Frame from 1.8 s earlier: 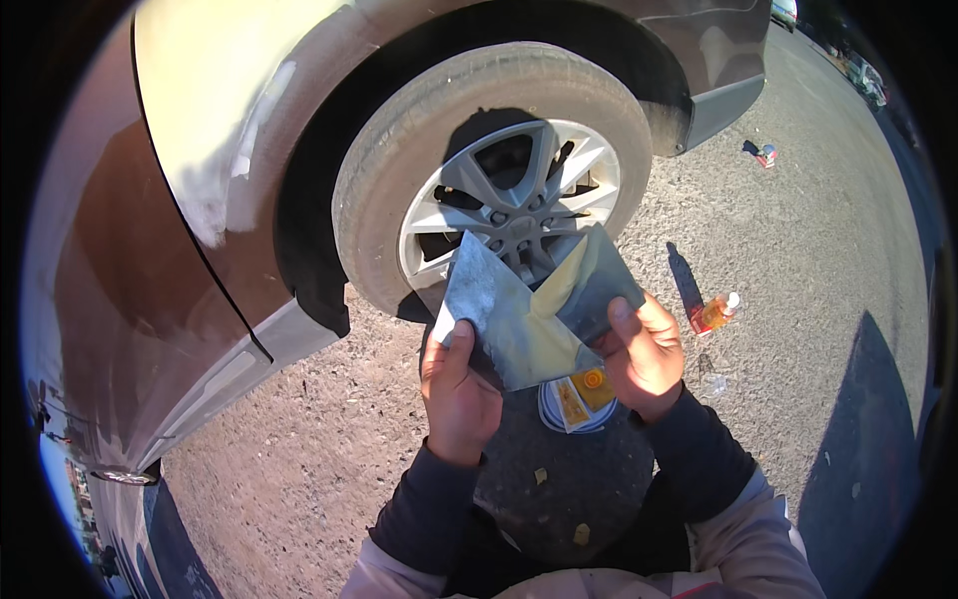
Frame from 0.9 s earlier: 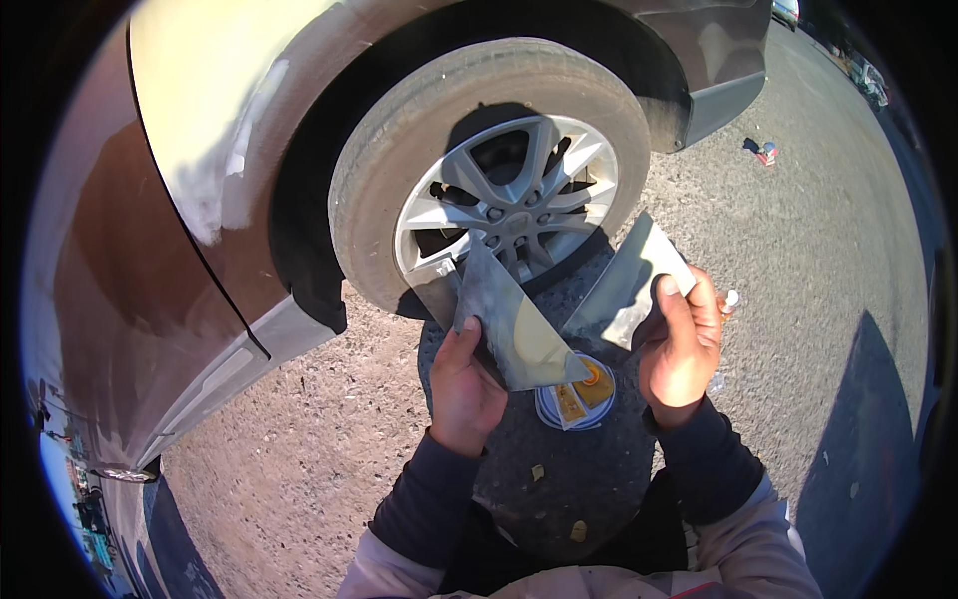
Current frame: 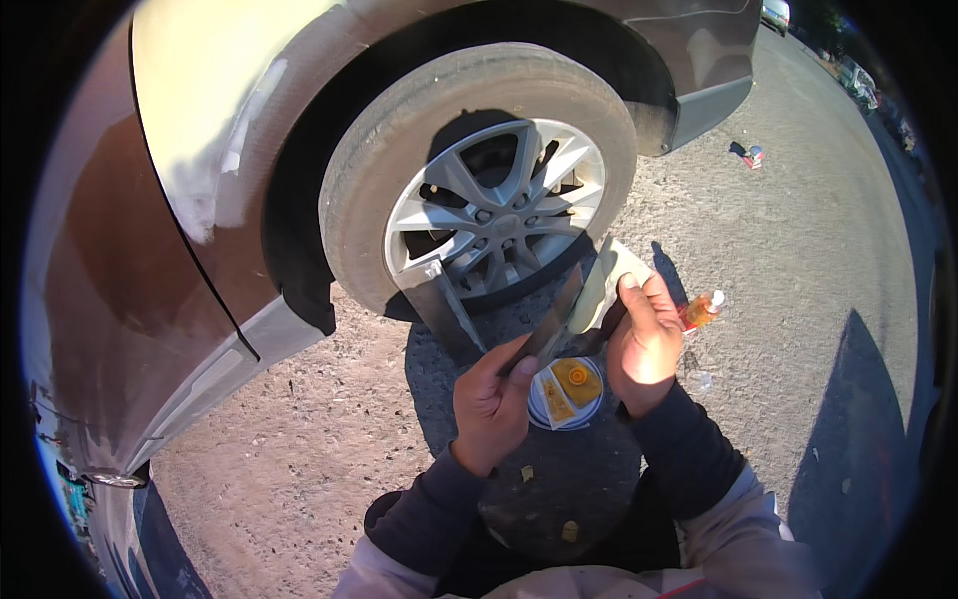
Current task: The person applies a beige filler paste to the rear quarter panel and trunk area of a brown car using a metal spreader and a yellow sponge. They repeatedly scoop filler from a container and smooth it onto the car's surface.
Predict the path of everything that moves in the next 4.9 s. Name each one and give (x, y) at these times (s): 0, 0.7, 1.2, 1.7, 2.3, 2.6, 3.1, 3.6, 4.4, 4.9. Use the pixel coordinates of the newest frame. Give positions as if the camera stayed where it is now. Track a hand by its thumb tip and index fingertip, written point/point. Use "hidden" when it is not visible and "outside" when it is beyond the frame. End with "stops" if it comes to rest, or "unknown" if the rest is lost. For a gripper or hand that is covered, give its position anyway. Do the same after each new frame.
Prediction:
large metal putty scraper: (548, 326) (461, 290) (502, 309) (503, 310) (452, 307) (529, 336) (514, 345) (491, 371) (480, 426) (454, 401)
small metal putty scraper: (605, 288) (562, 299) (566, 321) (604, 276) (552, 348) (580, 358) (552, 290) hidden hidden (489, 388)
left hand: (531, 364)/(530, 339) (434, 334)/(432, 296) (480, 355)/(481, 328) (454, 317)/(460, 289) (406, 315)/(414, 287) (485, 330)/(509, 315) (476, 340)/(496, 324) (462, 369)/(472, 357) (447, 412)/(454, 406) (446, 426)/(447, 419)
right hand: (632, 277)/(617, 257) (573, 330)/(568, 293) (567, 342)/(562, 302) (636, 287)/(614, 253) (567, 349)/(551, 325) (579, 328)/(564, 328) (550, 309)/(548, 305) unknown

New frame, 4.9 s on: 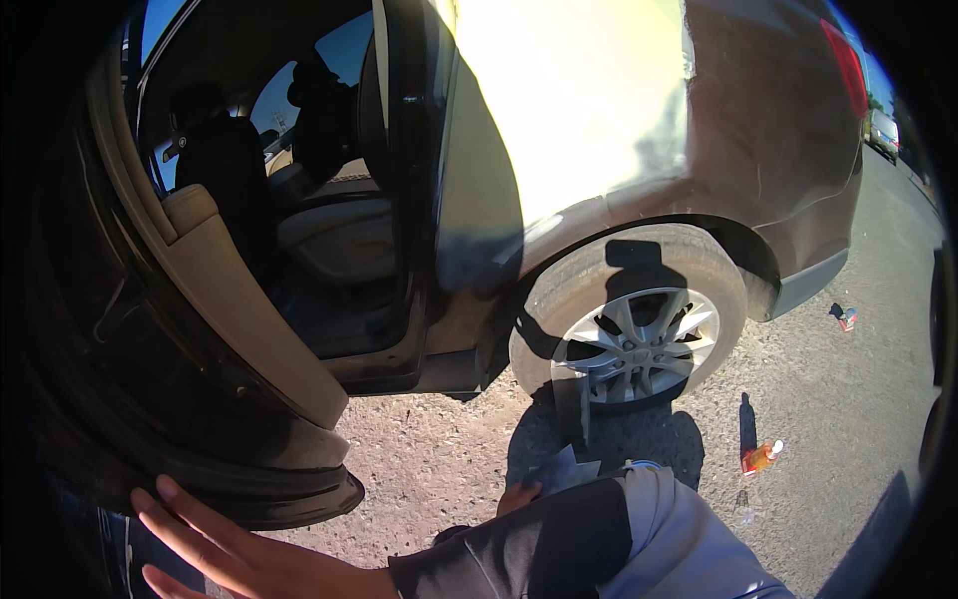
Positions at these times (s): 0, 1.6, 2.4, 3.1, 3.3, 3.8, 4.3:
large metal putty scraper: (554, 473) (516, 473) (560, 497) (577, 486) (578, 484) (512, 552) (186, 387)
small metal putty scraper: (584, 472) (547, 460) (594, 475) (610, 461) (613, 457) (553, 530) (240, 341)
yellow rubber spreader: hidden hidden (648, 484) (686, 459) (697, 438) (673, 444) (359, 193)
brown rear car door: (172, 337) (184, 433) (190, 446) stops
left hand: (540, 488)/(541, 486) (494, 466)/(508, 462) (536, 477)/(553, 467) (551, 466)/(569, 458) (553, 463)/(573, 454) (492, 534)/(518, 528) (174, 368)/(204, 351)
right hand: outside/(138, 566) (276, 565)/(254, 525) (660, 490)/(679, 479) (689, 468)/(688, 462) (698, 451)/(694, 444) (692, 495)/(684, 462) (415, 401)/(471, 348)

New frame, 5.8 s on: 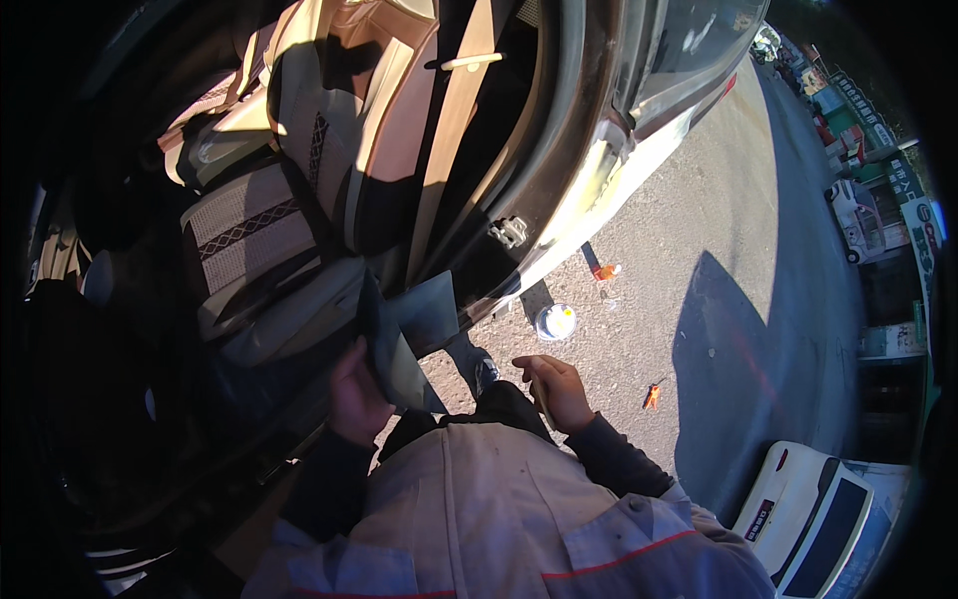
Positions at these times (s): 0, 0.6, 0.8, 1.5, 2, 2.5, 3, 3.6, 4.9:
large metal putty scraper: (392, 353) (389, 323) (388, 321) (394, 308) (395, 301) (392, 279) (386, 274) (398, 274) (451, 281)
small metal putty scraper: (425, 313) (430, 288) (428, 283) (432, 263) (429, 255) (424, 226) (423, 210) (446, 205) (473, 268)
yellow rubber spreader: (539, 394) (507, 403) (516, 413) (545, 337) (538, 353) (524, 362) (498, 334) (488, 347) (477, 334)
left hand: (360, 340)/(381, 325) (358, 308)/(386, 297) (357, 307)/(385, 296) (353, 302)/(384, 286) (347, 304)/(375, 282) (345, 300)/(364, 273) (353, 312)/(355, 273) (373, 330)/(372, 292) (433, 335)/(443, 300)
right hand: (537, 361)/(515, 370) (516, 390)/(514, 384) (519, 413)/(511, 406) (570, 349)/(564, 329) (558, 367)/(540, 326) (544, 347)/(503, 344) (501, 350)/(504, 318) (491, 353)/(494, 331) (483, 344)/(476, 321)

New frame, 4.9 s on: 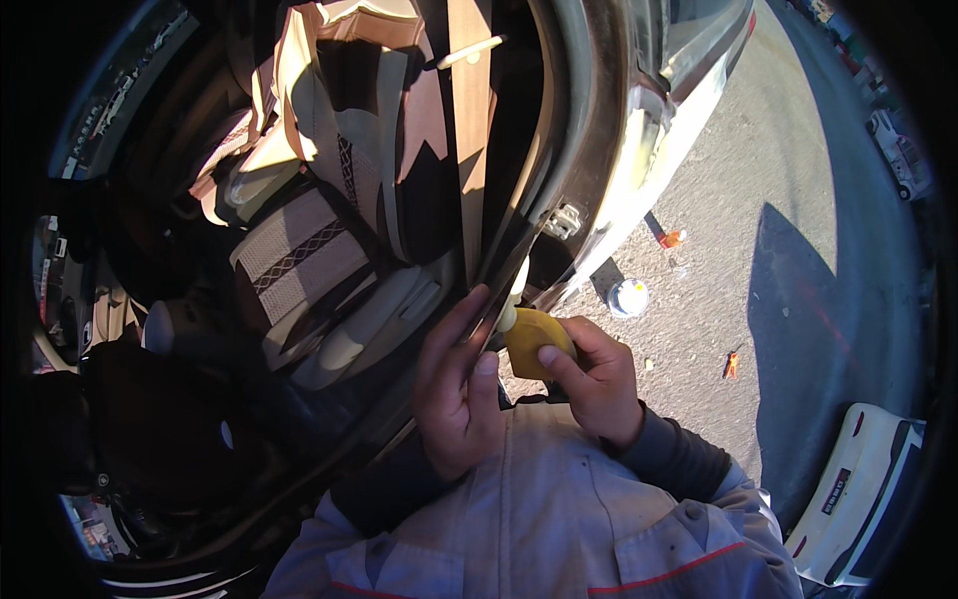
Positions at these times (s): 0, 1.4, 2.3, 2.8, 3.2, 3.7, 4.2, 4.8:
large metal putty scraper: (498, 297) (474, 315) (463, 328) (459, 330) (456, 331) stops
small metal putty scraper: (519, 279) (501, 270) (493, 284) (491, 286) (488, 286) stops
yellow rubber spreader: (537, 343) (688, 194) (642, 145) (631, 178) (615, 217) (605, 239) (638, 126) (641, 144)
left hand: (487, 356)/(492, 317) (440, 333)/(452, 312) (428, 347)/(438, 322) (423, 349)/(432, 326) (421, 349)/(430, 326) stops
right hand: (544, 354)/(534, 328) (689, 191)/(684, 176) (657, 175)/(641, 137) (640, 208)/(629, 174) (617, 241)/(611, 215) (617, 255)/(609, 235) (659, 163)/(644, 120) (662, 177)/(649, 140)

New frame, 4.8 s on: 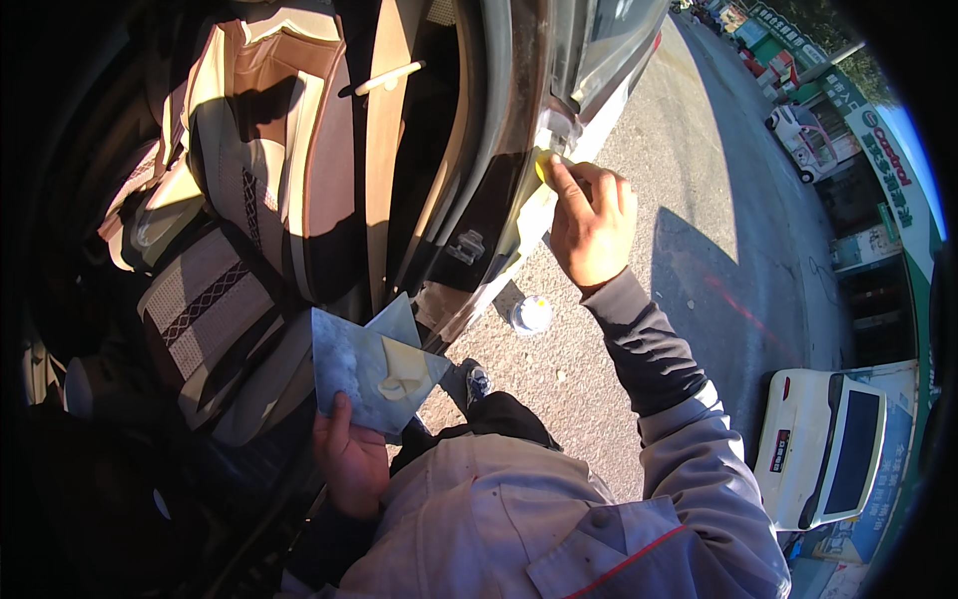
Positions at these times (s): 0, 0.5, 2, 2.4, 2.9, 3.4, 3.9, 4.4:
yellow rubber spreader: (546, 166) (542, 151) (526, 214) (505, 261) (532, 229) (546, 144) (538, 187) (521, 233)
right hand: (567, 196)/(555, 161) (557, 174)/(546, 141) (530, 232)/(521, 202) (508, 282)/(501, 252) (544, 247)/(541, 225) (564, 172)/(550, 133) (547, 207)/(533, 175) (522, 248)/(513, 226)

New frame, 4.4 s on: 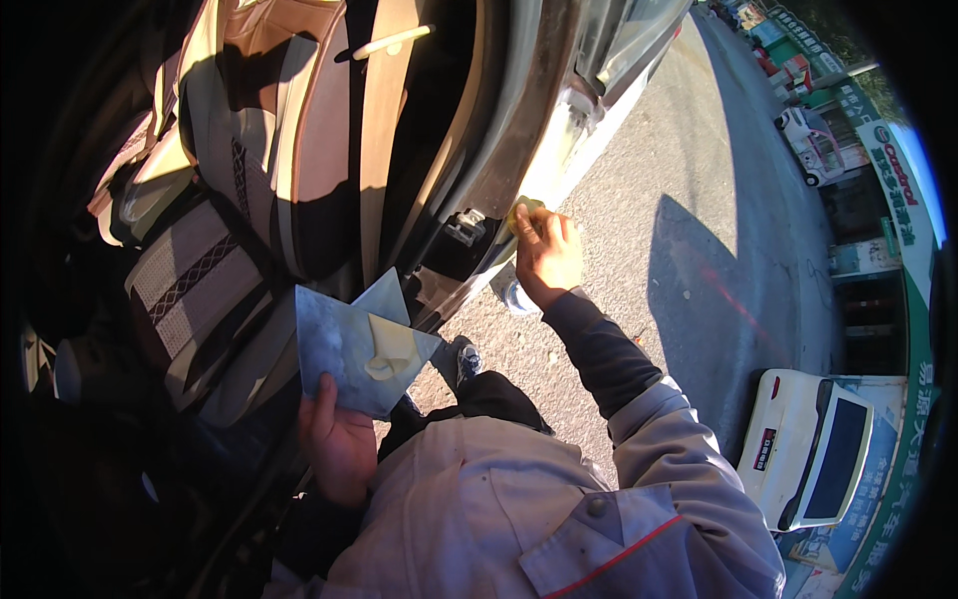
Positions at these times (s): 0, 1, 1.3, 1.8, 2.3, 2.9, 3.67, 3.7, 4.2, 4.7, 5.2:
large metal putty scraper: (356, 350) (364, 356) (358, 359) (359, 360) (360, 361) (355, 360) (359, 355) (359, 355) (360, 358) (373, 353) (416, 328)
small metal putty scraper: (385, 297) (393, 303) (384, 306) (386, 308) (387, 309) (381, 307) (385, 302) (384, 302) (387, 306) (404, 299) (464, 256)
yellow rubber spreader: (525, 214) (569, 149) (560, 146) (532, 204) (558, 160) (555, 144) (530, 203) (529, 205) (508, 243) (547, 275) (553, 368)
right hand: (525, 230)/(517, 206) (585, 184)/(567, 141) (569, 174)/(551, 140) (539, 226)/(522, 200) (573, 193)/(563, 156) (565, 163)/(554, 133) (531, 215)/(523, 194) (529, 218)/(521, 198) (508, 256)/(500, 236) (557, 266)/(547, 254) (579, 392)/(551, 340)

